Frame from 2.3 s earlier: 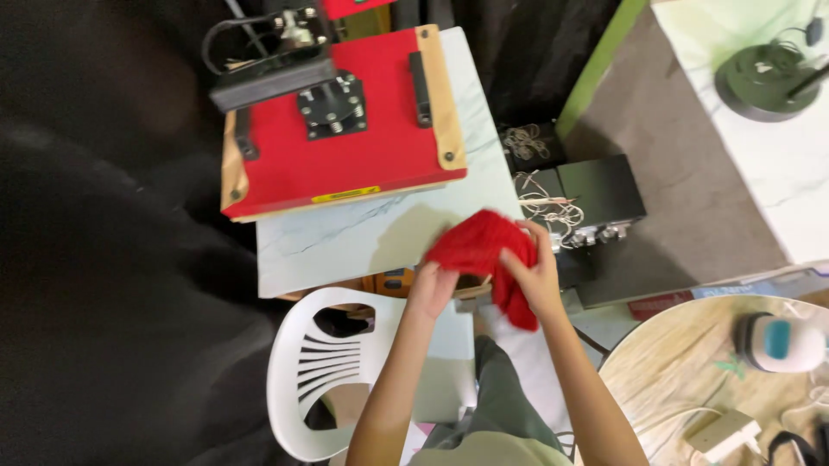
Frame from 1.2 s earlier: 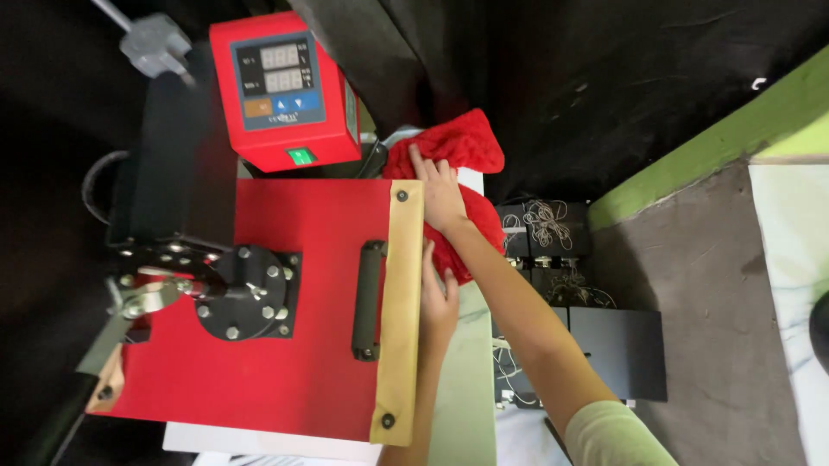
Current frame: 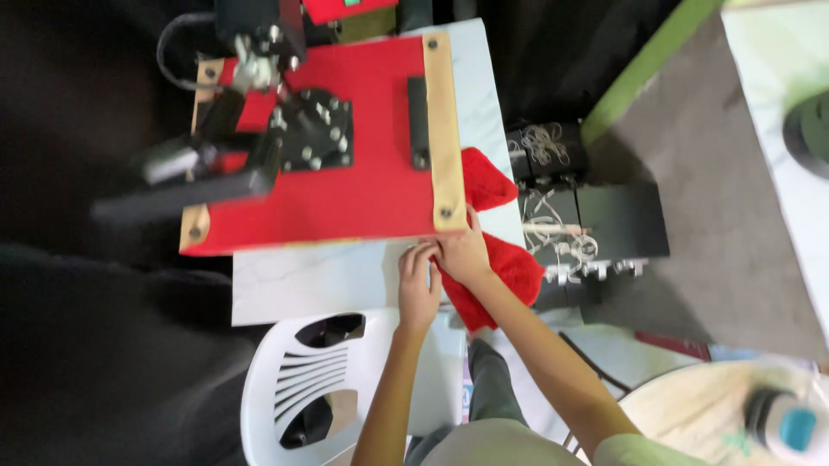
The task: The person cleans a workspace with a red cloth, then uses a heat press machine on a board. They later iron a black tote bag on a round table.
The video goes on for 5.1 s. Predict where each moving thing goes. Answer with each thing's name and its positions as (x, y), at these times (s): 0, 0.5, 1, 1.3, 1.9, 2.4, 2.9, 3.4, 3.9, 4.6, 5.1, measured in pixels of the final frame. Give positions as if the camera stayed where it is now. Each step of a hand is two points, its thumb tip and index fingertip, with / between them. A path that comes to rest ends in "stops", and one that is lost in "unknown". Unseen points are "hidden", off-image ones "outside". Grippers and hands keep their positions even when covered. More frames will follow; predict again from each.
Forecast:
red cloth: (490, 246) (463, 276) (370, 251) (287, 283) (303, 285) (484, 394) outside outside outside outside outside
left hand: (434, 265)/(434, 249) (414, 315)/(416, 302) (302, 335)/(292, 321) (246, 345)/(225, 330) (299, 334)/(277, 311) (489, 429)/(486, 401) outside outside outside outside outside
right hand: (430, 246)/(422, 235) (469, 270)/(483, 246) (330, 269)/(340, 248) (242, 299)/(241, 276) (288, 326)/(279, 311) outside/(514, 442) outside outside outside outside outside

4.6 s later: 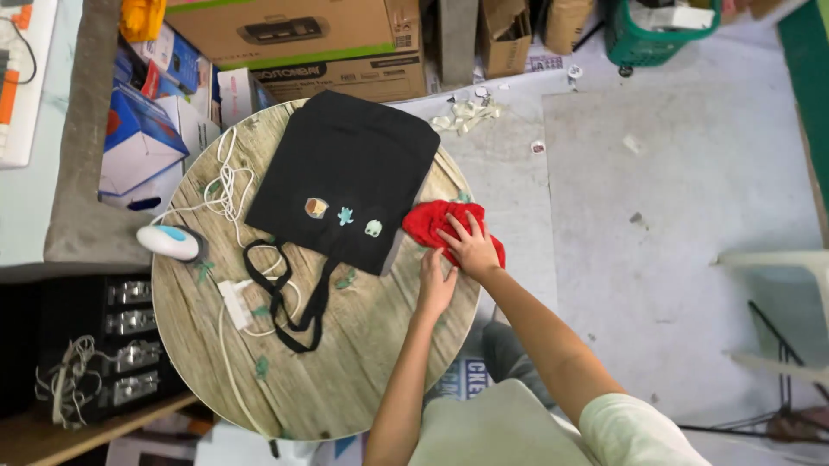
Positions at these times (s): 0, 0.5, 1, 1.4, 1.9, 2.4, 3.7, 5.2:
red cloth: (451, 229) (469, 261) (538, 248) (578, 195) (532, 75) outside outside outside
white and blue mini iron: (170, 242) (170, 242) (170, 242) (170, 242) (170, 242) (170, 242) outside outside
left hand: (456, 268)/(440, 247) (458, 274)/(447, 256) (543, 260)/(514, 235) (597, 213)/(561, 177) (536, 79)/(518, 68) outside outside outside/(372, 18)
right hand: (450, 248)/(438, 225) (467, 248)/(470, 226) (547, 233)/(546, 227) (603, 180)/(582, 174) (556, 52)/(547, 25) outside outside (360, 3)/outside

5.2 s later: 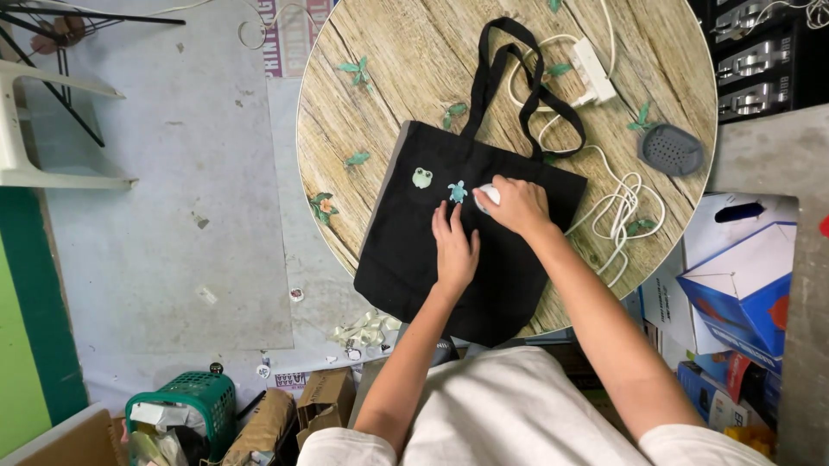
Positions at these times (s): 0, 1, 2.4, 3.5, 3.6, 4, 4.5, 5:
left hand: (476, 232)/(457, 204) (537, 224)/(544, 202) (540, 223)/(552, 200) (534, 225)/(547, 205) (534, 224)/(545, 205) (533, 216)/(544, 195) (526, 220)/(537, 196) (526, 208)/(536, 184)
right hand: (477, 192)/(497, 193) (527, 199)/(535, 176) (526, 218)/(533, 211) (489, 222)/(495, 220) (488, 224)/(494, 220) (489, 219)/(497, 217) (486, 231)/(491, 223) (485, 224)/(491, 214)

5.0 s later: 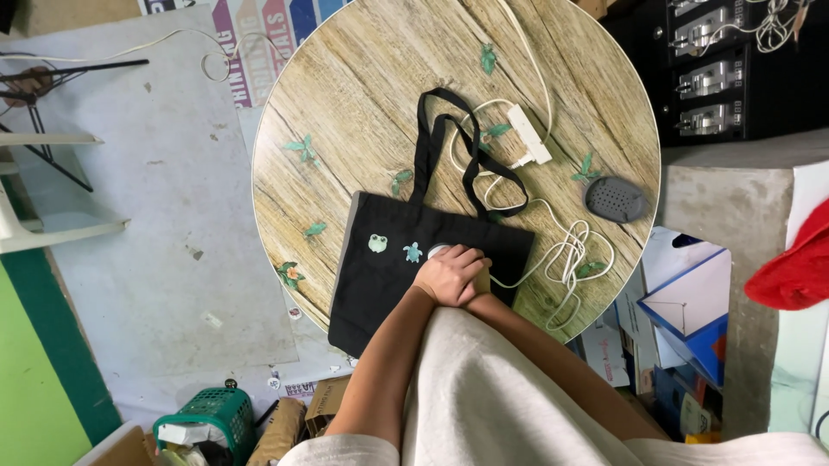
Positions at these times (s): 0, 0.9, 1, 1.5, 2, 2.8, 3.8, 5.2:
white and blue mini iron: (448, 259) (451, 262) (451, 261) (440, 264) (437, 261) (433, 241) (421, 233) (445, 242)
left hand: (476, 285)/(488, 262) (476, 287)/(487, 265) (474, 286)/(485, 265) (438, 258)/(423, 238) (417, 246)/(434, 244) (433, 228)/(439, 232) (414, 219)/(425, 221) (458, 243)/(458, 236)
right hand: (461, 262)/(468, 252) (457, 268)/(461, 257) (450, 264)/(453, 254) (433, 267)/(438, 261) (433, 266)/(438, 268) (436, 231)/(438, 235) (420, 220)/(423, 223) (421, 247)/(430, 241)

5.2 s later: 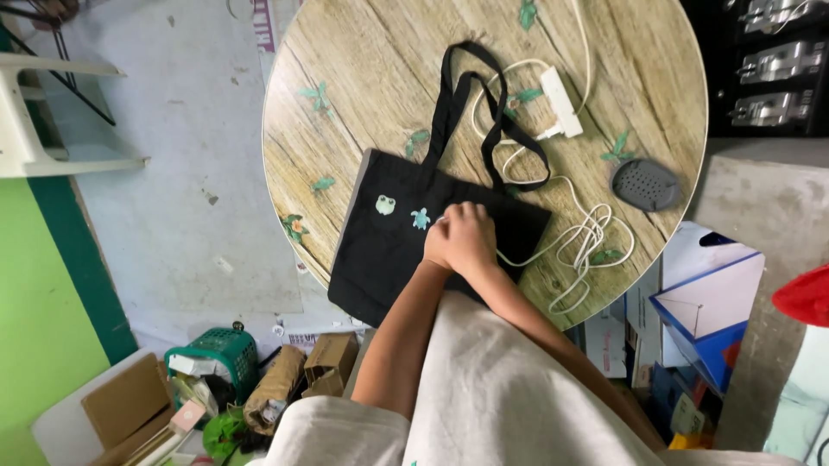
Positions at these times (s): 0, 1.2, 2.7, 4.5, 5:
white and blue mini iron: (459, 227) (462, 223) (461, 226) (477, 235) (471, 221)
left hand: (467, 234)/(466, 229) (479, 232)/(478, 228) (447, 218)/(460, 226) (470, 223)/(477, 224) (471, 189)/(472, 184)
right hand: (440, 222)/(450, 218) (428, 227)/(440, 228) (432, 221)/(441, 223) (457, 219)/(460, 222) (479, 203)/(483, 202)

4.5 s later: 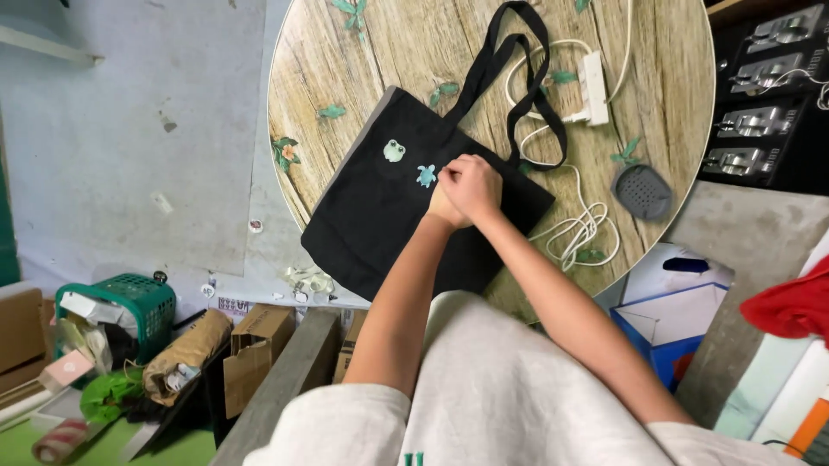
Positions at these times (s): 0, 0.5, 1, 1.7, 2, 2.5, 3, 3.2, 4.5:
white and blue mini iron: (464, 185) (460, 163) (448, 154) (480, 166) (471, 165) (445, 159) (399, 157) (386, 157) (373, 174)
left hand: (456, 173)/(463, 175) (461, 126)/(463, 120) (425, 207)/(406, 173) (413, 206)/(395, 168) (415, 205)/(397, 167) (416, 213)/(405, 188) (415, 138)/(393, 161) (421, 151)/(373, 158) (383, 162)/(375, 181)
right hand: (444, 165)/(446, 169) (469, 142)/(473, 142) (457, 131)/(461, 141) (477, 152)/(484, 149) (477, 150)/(474, 150) (448, 128)/(450, 145) (412, 137)/(404, 155) (402, 149)/(399, 162) (392, 172)/(390, 172)

